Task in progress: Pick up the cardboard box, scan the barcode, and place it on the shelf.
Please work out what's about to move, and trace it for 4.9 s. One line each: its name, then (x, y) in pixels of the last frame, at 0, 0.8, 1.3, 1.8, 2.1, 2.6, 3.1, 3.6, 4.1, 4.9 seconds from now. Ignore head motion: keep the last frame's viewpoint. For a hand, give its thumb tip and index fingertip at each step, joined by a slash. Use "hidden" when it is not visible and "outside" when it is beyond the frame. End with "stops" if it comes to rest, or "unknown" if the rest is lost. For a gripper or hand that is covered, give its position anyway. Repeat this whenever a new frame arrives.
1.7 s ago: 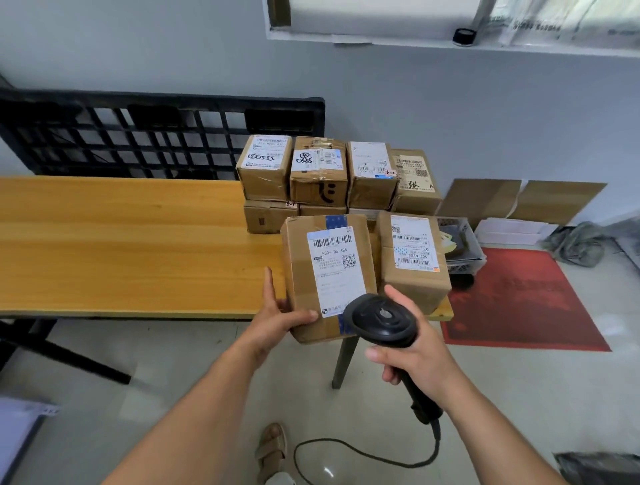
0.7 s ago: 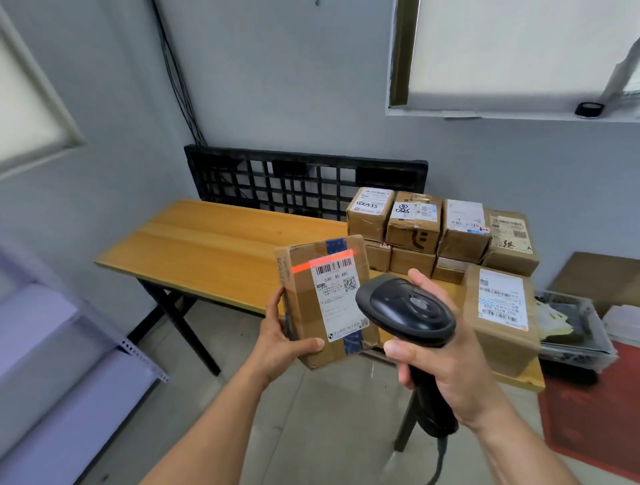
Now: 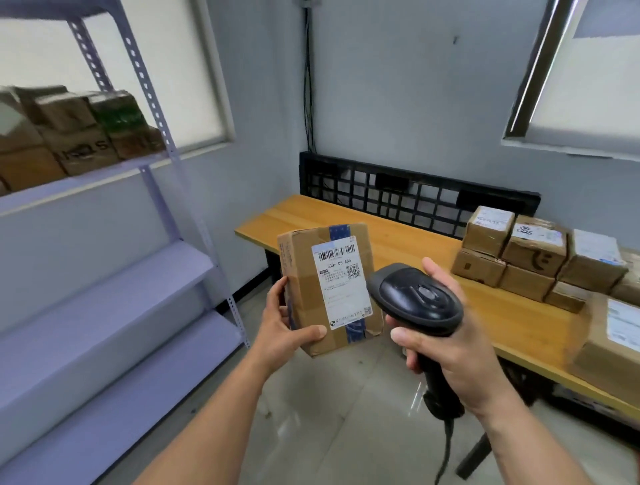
black barcode scanner: (420, 305) (50, 343) outside outside outside outside outside (46, 255) (214, 275) (521, 373)
cardboard box with blue tape: (330, 288) (2, 328) outside outside outside outside outside outside hidden hidden
left hand: (328, 332)/(290, 277) outside outside outside outside outside outside (26, 262)/(28, 244) (195, 277)/(197, 250) (438, 331)/(435, 285)
right hand: (384, 344)/(422, 259) (31, 397)/(37, 293) outside outside outside outside outside (29, 288)/(44, 221) (187, 305)/(222, 236) (472, 383)/(552, 327)

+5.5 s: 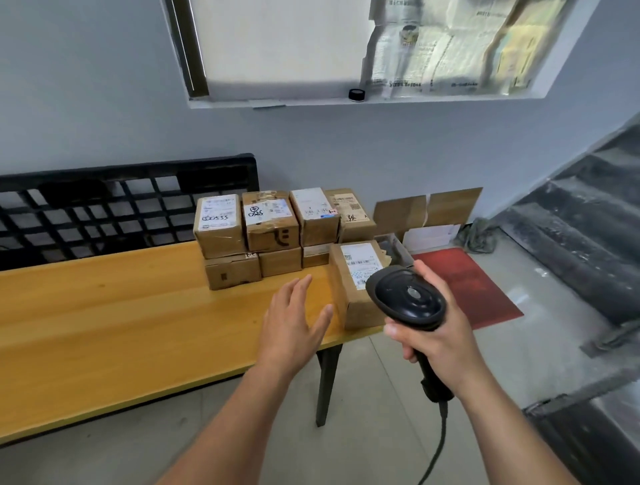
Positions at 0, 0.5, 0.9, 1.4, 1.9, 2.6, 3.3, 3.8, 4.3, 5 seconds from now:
black barcode scanner: (410, 302) (407, 274) (403, 271) (423, 288) (428, 256) (389, 271) outside hidden hidden hidden
plain cardboard box with white label: (357, 282) (357, 282) (363, 280) (371, 285) (341, 264) (260, 287) outside hidden hidden hidden
left hand: (329, 301)/(307, 268) (348, 270)/(327, 251) (363, 272)/(332, 272) (390, 302)/(339, 287) (368, 300)/(296, 261) (294, 331)/(190, 293) unknown
right hand: (384, 333)/(414, 262) (388, 296)/(408, 247) (390, 294)/(399, 247) (413, 314)/(418, 260) (424, 287)/(413, 221) (400, 323)/(358, 233) unknown

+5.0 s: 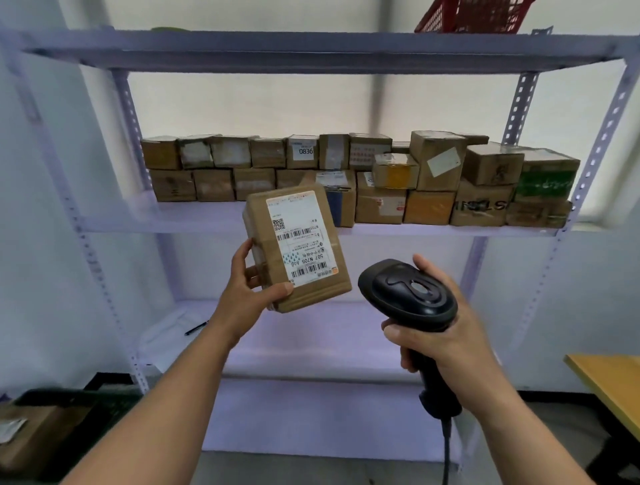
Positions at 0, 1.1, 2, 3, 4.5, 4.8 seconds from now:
black barcode scanner: (412, 301) (310, 224) (369, 264) outside hidden hidden
plain cardboard box with white label: (297, 246) (270, 197) stops
left hand: (293, 285)/(257, 237) (264, 194)/(250, 171) (321, 251)/(308, 223) outside unknown
right hand: (387, 343)/(409, 257) (292, 248)/(314, 199) (343, 286)/(376, 235) outside unknown

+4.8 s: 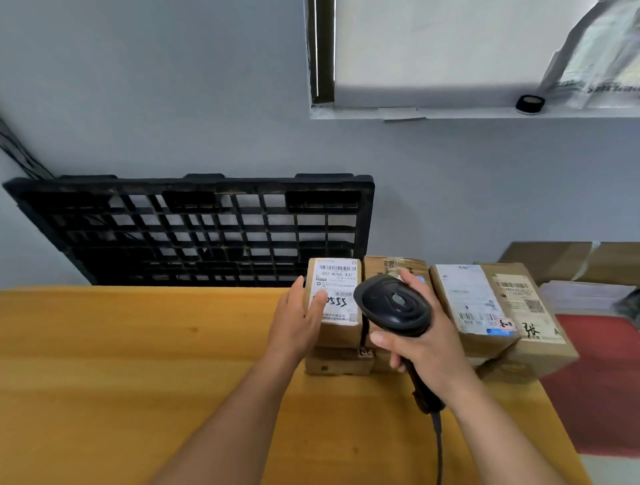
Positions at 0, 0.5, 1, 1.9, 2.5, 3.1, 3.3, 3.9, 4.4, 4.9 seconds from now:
black barcode scanner: (398, 310) (371, 325) (308, 336) (261, 349) (120, 442) hidden hidden hidden hidden hidden
small cardboard box marked 0555: (334, 301) (320, 302) (230, 298) (168, 320) outside hidden hidden hidden hidden hidden
left hand: (326, 289)/(309, 274) (314, 315)/(294, 282) (242, 358)/(179, 277) (191, 382)/(103, 299) outside unknown
right hand: (369, 340)/(396, 270) (348, 357)/(367, 283) (276, 402)/(304, 270) (220, 431)/(250, 279) outside/(100, 350) unknown

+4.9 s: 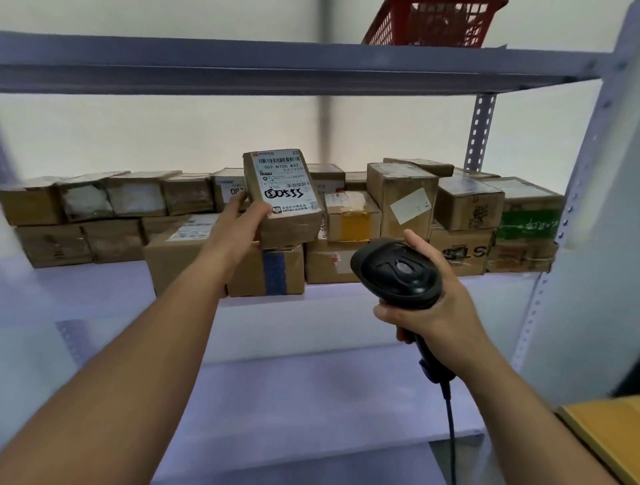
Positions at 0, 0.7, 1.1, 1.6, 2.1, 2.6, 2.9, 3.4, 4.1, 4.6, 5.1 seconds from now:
black barcode scanner: (401, 279) (374, 281) (398, 297) (482, 351) (417, 310) (377, 297) (408, 314) outside hidden hidden hidden
small cardboard box marked 0555: (283, 197) (296, 208) (291, 208) (285, 210) (283, 208) (299, 208) stops
left hand: (272, 199)/(255, 186) (299, 219)/(273, 180) (304, 218)/(262, 174) (313, 250)/(276, 207) (280, 216)/(266, 184) (288, 221)/(267, 173) (309, 246)/(290, 208) (536, 430)/(516, 370) unknown
right hand: (373, 316)/(403, 231) (348, 312)/(381, 239) (367, 328)/(401, 251) (445, 386)/(488, 296) (386, 342)/(421, 259) (350, 327)/(383, 251) (376, 346)/(417, 265) outside unknown

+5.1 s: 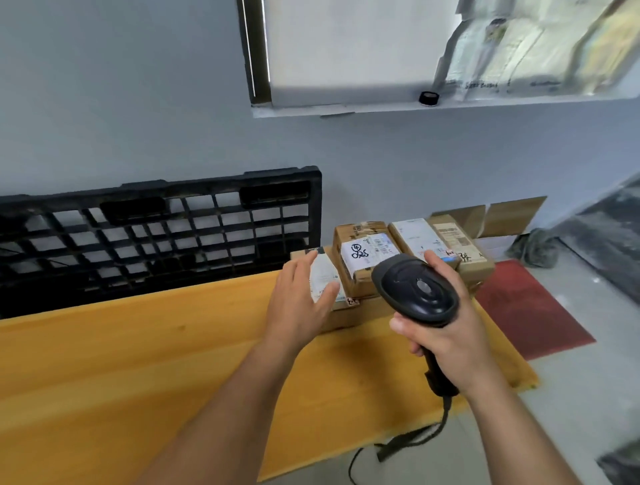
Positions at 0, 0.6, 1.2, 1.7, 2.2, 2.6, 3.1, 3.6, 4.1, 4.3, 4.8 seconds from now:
black barcode scanner: (419, 295) (442, 249) (443, 246) (394, 256) (388, 264) (361, 282) (258, 411) hidden hidden hidden hidden
cardboard box with smiley print: (366, 256) (375, 255) (345, 237) (279, 238) (266, 245) (246, 261) (101, 382) hidden hidden hidden hidden
left hand: (334, 278)/(313, 247) (368, 254)/(357, 253) (335, 246)/(323, 226) (252, 237)/(250, 208) (239, 245)/(235, 214) (218, 276)/(202, 240) (55, 454)/outside unknown
right hand: (391, 325)/(423, 253) (426, 271)/(437, 220) (432, 273)/(434, 211) (388, 299)/(373, 212) (386, 309)/(363, 225) (364, 329)/(335, 242) outside/(211, 331) unknown

